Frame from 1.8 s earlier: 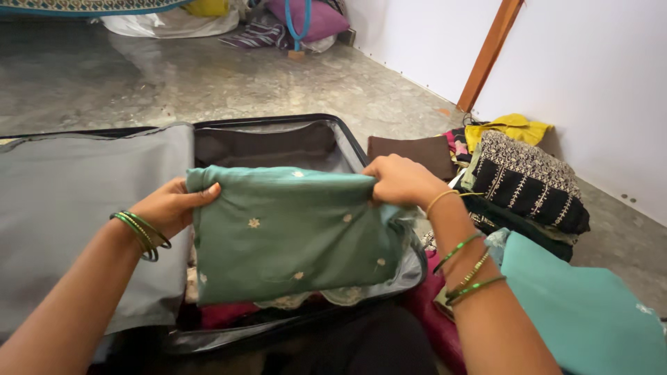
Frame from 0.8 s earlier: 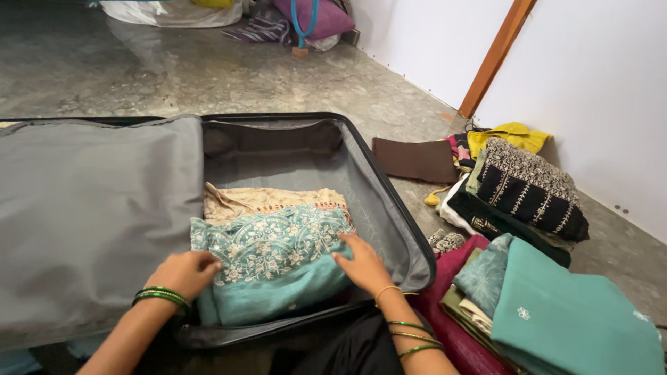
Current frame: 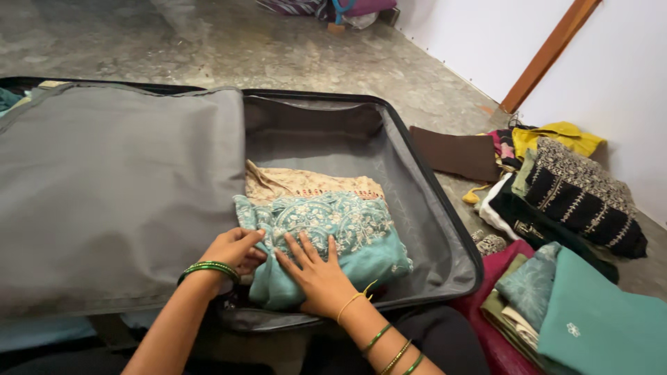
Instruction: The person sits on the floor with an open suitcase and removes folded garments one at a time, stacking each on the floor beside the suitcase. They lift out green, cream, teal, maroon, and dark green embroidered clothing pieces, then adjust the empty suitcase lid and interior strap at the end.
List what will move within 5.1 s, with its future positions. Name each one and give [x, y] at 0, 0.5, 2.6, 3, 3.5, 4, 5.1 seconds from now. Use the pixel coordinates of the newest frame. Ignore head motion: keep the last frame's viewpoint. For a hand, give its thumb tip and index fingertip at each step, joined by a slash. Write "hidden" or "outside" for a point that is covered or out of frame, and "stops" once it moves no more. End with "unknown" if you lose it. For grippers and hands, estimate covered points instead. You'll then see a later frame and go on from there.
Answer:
teal embroidered garment: [323, 247] [333, 234] hidden [611, 348] [585, 338] [607, 322] [607, 322]
cream floral embroidered garment: [307, 183] [307, 183] [307, 183] [307, 183] [307, 183] [307, 183] [322, 219]
left hand: [262, 230]/[261, 241] [254, 218]/[257, 271] [349, 222]/[341, 200] [303, 239]/[296, 207] [301, 261]/[305, 229] [300, 280]/[301, 236] [309, 270]/[307, 230]
right hand: [307, 309]/[275, 250] [318, 249]/[313, 254] unknown

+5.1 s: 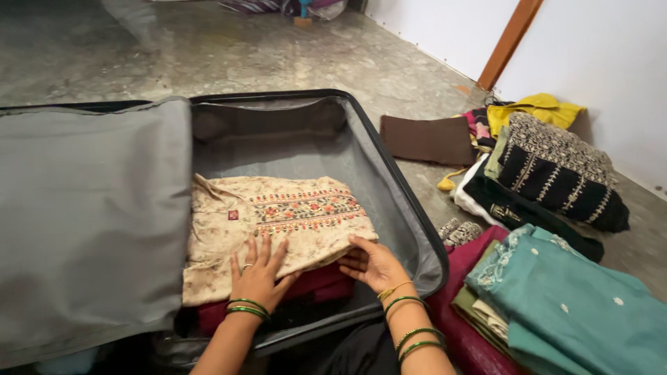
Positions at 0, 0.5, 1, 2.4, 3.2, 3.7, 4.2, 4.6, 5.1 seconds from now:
cream floral embroidered garment: [276, 229] [279, 226] [280, 228] [275, 227] [276, 222] [272, 217] [280, 192] [353, 178] [500, 289]
left hand: [291, 277]/[285, 236] [248, 263]/[242, 220] [274, 281]/[262, 226] [290, 259]/[282, 253] [254, 235]/[261, 238] [259, 226]/[244, 209] [267, 181]/[259, 160] [319, 172]/[340, 163] [413, 204]/[494, 221]
right hand: [355, 239]/[352, 240] [373, 229]/[368, 230] [343, 233]/[337, 242] [337, 229]/[325, 234] [333, 239]/[331, 250] [326, 242]/[339, 264] [357, 216]/[346, 217] [311, 244]/[346, 189] [396, 236]/[436, 220]

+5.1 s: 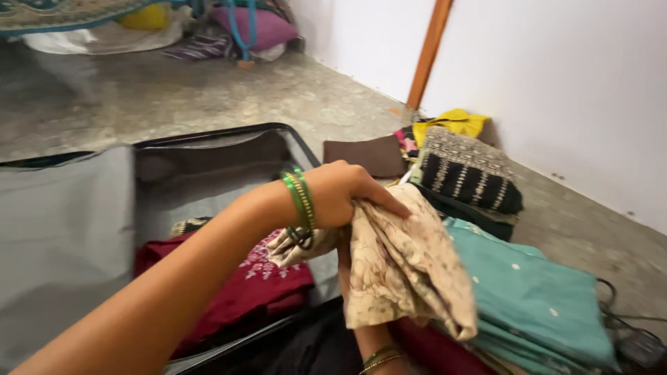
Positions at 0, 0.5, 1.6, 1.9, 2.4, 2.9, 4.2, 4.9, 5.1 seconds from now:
cream floral embroidered garment: [396, 260] [527, 305] [519, 291] [520, 288] [455, 267] stops
maroon embroidered garment: [240, 286] [240, 286] [240, 286] [240, 286] [240, 286] [211, 268] [202, 266] stops
left hand: [341, 210]/[406, 214] [410, 233]/[448, 200] [274, 250]/[272, 230] [250, 277]/[245, 254] [249, 321]/[232, 278] [250, 322]/[242, 281] [221, 301]/[193, 280] [212, 306]/[181, 278] [216, 310]/[186, 274]
right hand: [346, 246]/[379, 226] [499, 302]/[540, 299] [473, 280]/[491, 261] [449, 273]/[471, 255] [298, 266]/[310, 246] [307, 271]/[321, 263] [305, 267]/[310, 260] [308, 280]/[316, 265] [319, 270]/[324, 255]

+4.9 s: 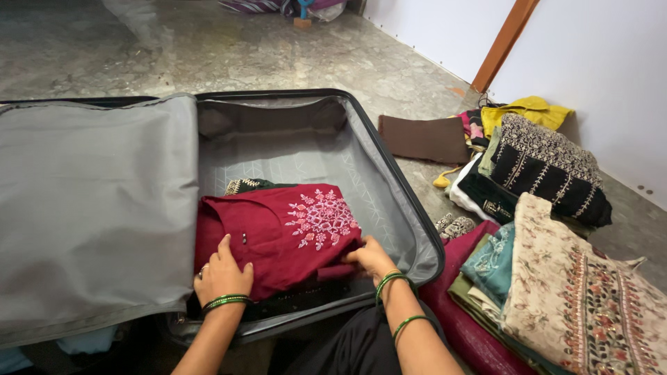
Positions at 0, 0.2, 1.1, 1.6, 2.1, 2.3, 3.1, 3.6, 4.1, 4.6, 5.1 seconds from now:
maroon embroidered garment: [278, 237] [279, 237] [283, 239] [283, 237] [284, 239] [284, 239] [283, 239] [284, 238] [283, 240] [287, 226] [316, 184]
left hand: [250, 265]/[224, 234] [253, 270]/[229, 231] [281, 280]/[264, 242] [252, 271]/[244, 224] [244, 269]/[221, 223] [258, 260]/[229, 223] [239, 272]/[232, 244] [240, 261]/[222, 261] [237, 261]/[223, 266] [246, 215]/[234, 219] [312, 152]/[299, 146]
right hand: [344, 256]/[353, 243] [356, 248]/[363, 234] [339, 255]/[337, 251] [346, 245]/[346, 240] [345, 252]/[344, 244] [346, 253]/[346, 245] [343, 258]/[341, 248] [343, 257]/[342, 248] [342, 257]/[343, 248] [293, 293]/[305, 230] [308, 249]/[309, 208]

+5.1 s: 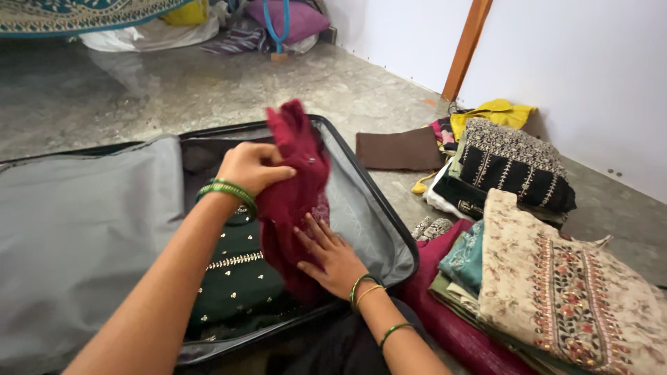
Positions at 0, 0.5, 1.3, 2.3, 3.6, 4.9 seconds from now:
maroon embroidered garment: [295, 203] [405, 208] outside [561, 278] [521, 261] [521, 261]
dark green embroidered garment: [238, 273] [238, 273] [238, 273] [238, 273] [254, 256] [249, 253]
left hand: [291, 175]/[278, 170] [369, 176]/[364, 163] [528, 231]/[551, 238] [260, 298]/[255, 262] [278, 319]/[269, 275] [283, 312]/[290, 285]
right hand: [299, 266]/[295, 227] [344, 222]/[356, 194] [494, 238]/[505, 232] [497, 243]/[518, 231] [336, 270]/[349, 258] [332, 236]/[326, 240]

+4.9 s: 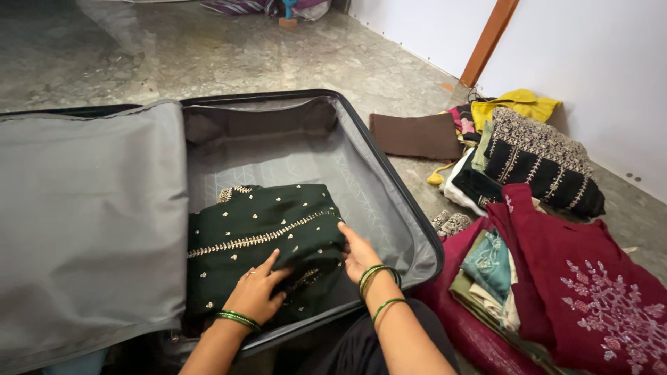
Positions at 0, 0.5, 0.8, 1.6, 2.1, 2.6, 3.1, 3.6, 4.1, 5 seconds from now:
dark green embroidered garment: [266, 245] [268, 244] [290, 245] [307, 246] [307, 245] [320, 240] [324, 237] [361, 221] [338, 216] [310, 243]
left hand: [283, 297]/[291, 269] [282, 308]/[289, 304] [286, 318]/[290, 306] [262, 269]/[231, 253] [251, 256]/[234, 251] [279, 254]/[283, 252] [304, 288]/[303, 258] [269, 286]/[266, 274] [266, 288]/[265, 278] [256, 264]/[228, 247]
right hand: [338, 221]/[331, 225] [338, 243]/[332, 222] [372, 245]/[365, 230] [344, 268]/[332, 245] [339, 271]/[337, 248] [308, 268]/[309, 230] [317, 254]/[321, 243] [409, 218]/[407, 219] [378, 209]/[355, 209] [364, 235]/[380, 230]

